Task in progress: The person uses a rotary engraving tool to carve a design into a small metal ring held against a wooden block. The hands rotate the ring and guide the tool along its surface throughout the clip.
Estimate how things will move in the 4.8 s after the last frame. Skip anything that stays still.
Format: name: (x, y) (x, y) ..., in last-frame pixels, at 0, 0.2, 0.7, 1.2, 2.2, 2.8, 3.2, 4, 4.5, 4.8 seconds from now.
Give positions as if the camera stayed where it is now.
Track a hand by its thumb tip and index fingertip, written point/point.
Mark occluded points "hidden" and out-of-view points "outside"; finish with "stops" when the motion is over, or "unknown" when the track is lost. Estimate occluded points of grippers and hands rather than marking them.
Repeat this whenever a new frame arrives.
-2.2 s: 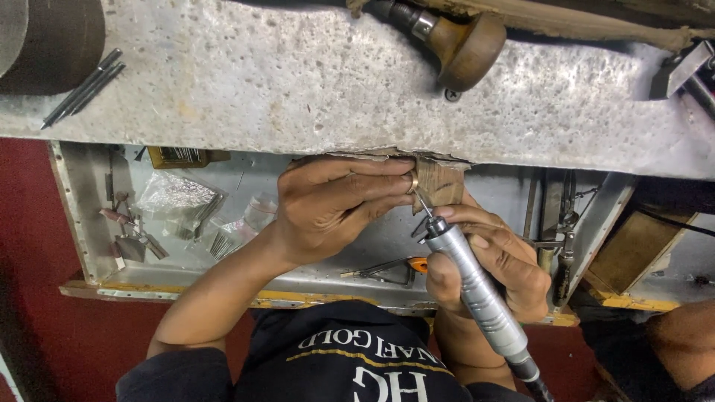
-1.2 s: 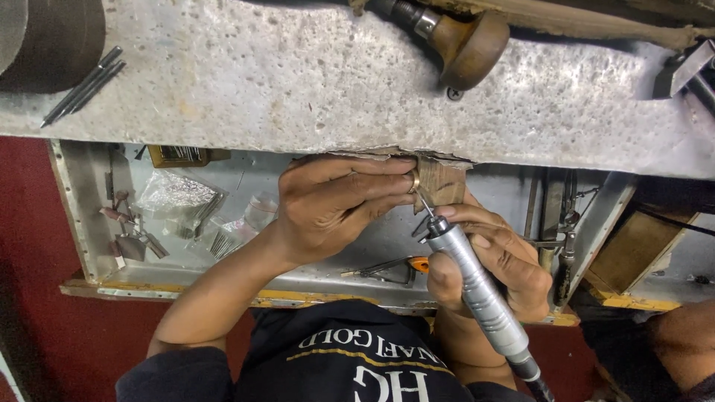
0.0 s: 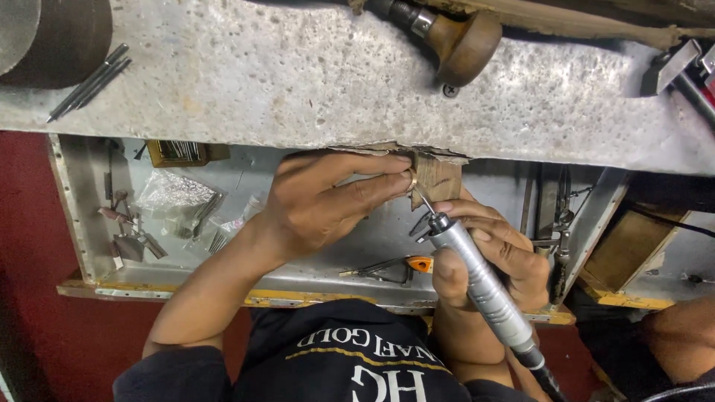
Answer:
right hand: (436, 257)/(451, 231) (435, 260)/(454, 233) (445, 260)/(470, 232) (450, 262)/(464, 228) (443, 265)/(465, 230) (446, 264)/(466, 231) (445, 262)/(468, 230) (448, 266)/(466, 232) (446, 260)/(472, 230) (447, 265)/(472, 233)

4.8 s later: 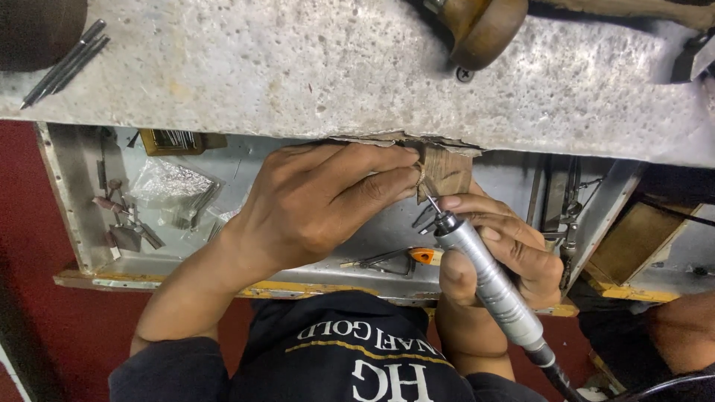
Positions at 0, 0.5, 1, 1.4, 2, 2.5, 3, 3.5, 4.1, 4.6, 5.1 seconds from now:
small gold ring: (420, 174) (419, 176) (421, 175) (420, 176) (399, 191) (413, 182) (409, 181) (406, 179) (412, 177) (415, 179) (426, 189)
silver rotary engraving handpiece: (489, 280) (494, 282) (492, 279) (491, 281) (501, 283) (485, 288) (499, 297) (511, 301) (522, 314) (520, 323) (517, 328)
left hand: (402, 176)/(412, 169) (413, 188)/(411, 170) (402, 178)/(410, 175) (399, 177)/(409, 175) (412, 202)/(388, 168) (412, 175)/(413, 170) (412, 183)/(411, 172) (408, 182)/(406, 167) (412, 180)/(413, 164) (416, 180)/(420, 167) (426, 189)/(429, 177)
right hand: (456, 263)/(485, 230) (465, 258)/(486, 230) (457, 260)/(485, 227) (456, 267)/(477, 227) (471, 264)/(485, 233) (448, 275)/(486, 243) (450, 270)/(489, 248) (473, 276)/(507, 259) (478, 279)/(515, 265) (489, 294)/(521, 277) (489, 299)/(521, 291)

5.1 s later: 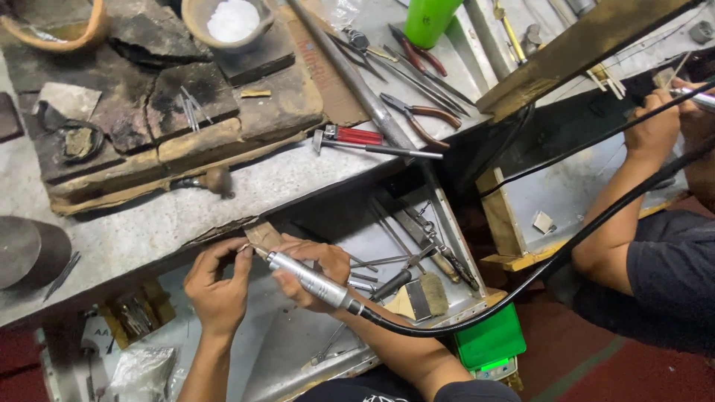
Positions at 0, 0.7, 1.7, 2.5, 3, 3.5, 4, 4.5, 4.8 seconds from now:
small gold ring: (245, 247) (244, 245) (231, 244) (233, 247) (220, 242) (232, 258) (236, 248) (227, 250) (227, 249)
silver rotary engraving handpiece: (309, 279) (305, 276) (297, 272) (296, 274) (297, 275) (297, 273) (301, 274) (296, 275) (293, 274)
left hand: (245, 247)/(242, 240) (246, 243)/(244, 241) (241, 246)/(230, 248) (239, 245)/(210, 234) (229, 248)/(209, 236) (226, 267)/(229, 247) (234, 247)/(212, 239) (226, 247)/(206, 244) (227, 247)/(208, 242)

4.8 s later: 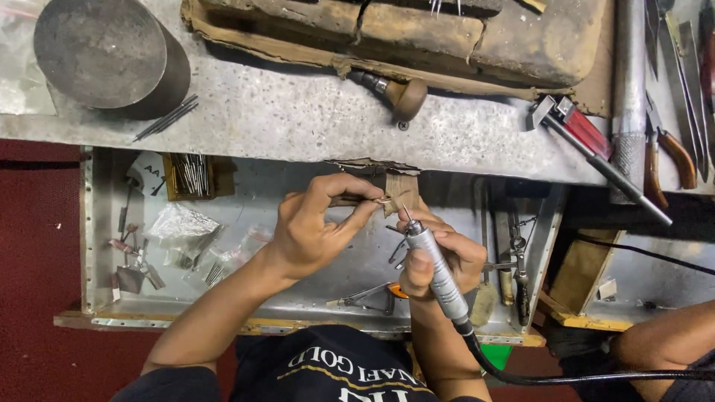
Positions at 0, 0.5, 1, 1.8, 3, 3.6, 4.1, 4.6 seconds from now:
silver rotary engraving handpiece: (438, 272) (438, 274) (442, 273) (441, 275) (440, 273) (445, 274) (447, 272) (481, 292)
left hand: (377, 196)/(366, 182) (383, 204)/(378, 175) (384, 207)/(386, 188) (386, 199)/(385, 183) (381, 206)/(368, 167) (389, 203)/(377, 182) (391, 199)/(392, 197) (391, 202)/(392, 197)
right hand: (417, 255)/(436, 240) (419, 257)/(438, 239) (422, 254)/(439, 240) (422, 257)/(438, 239) (421, 258)/(438, 241) (423, 257)/(439, 242) (423, 256)/(440, 238) (453, 286)/(459, 259)

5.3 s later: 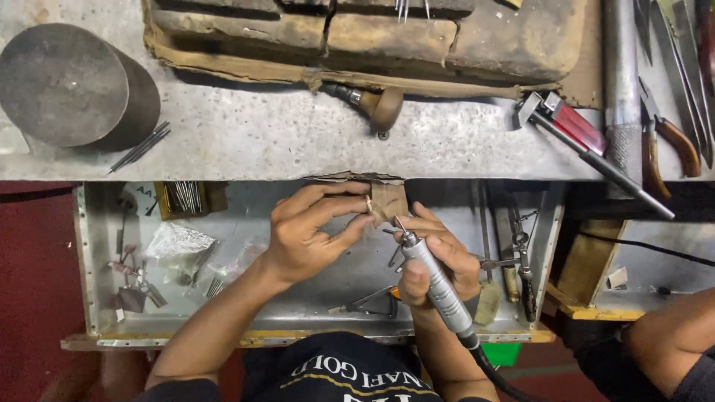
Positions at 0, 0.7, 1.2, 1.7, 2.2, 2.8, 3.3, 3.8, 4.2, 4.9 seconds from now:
right hand: (413, 271)/(429, 245) (410, 273)/(429, 249) (406, 267)/(426, 247) (413, 269)/(435, 246) (407, 268)/(423, 246) (402, 267)/(421, 246) (399, 272)/(420, 249) (396, 270)/(415, 247) (396, 270)/(413, 247) (395, 267)/(409, 242)

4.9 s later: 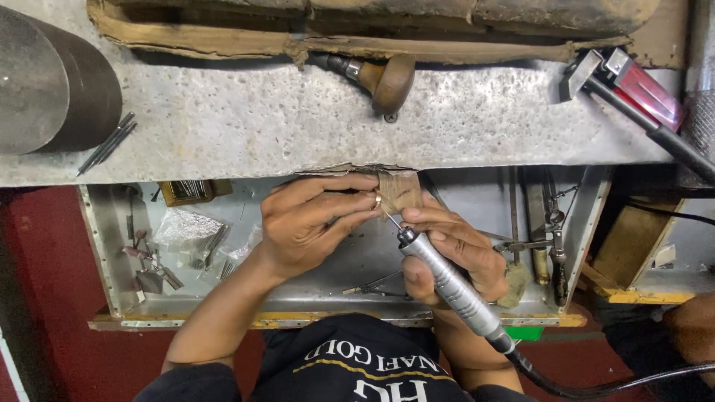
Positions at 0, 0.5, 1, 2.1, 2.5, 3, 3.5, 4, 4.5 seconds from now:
silver rotary engraving handpiece: (450, 284) (449, 281) (441, 285) (434, 285) stops
right hand: (405, 266)/(420, 238) (403, 265)/(418, 234) (398, 272)/(415, 243) (392, 266)/(413, 243) stops

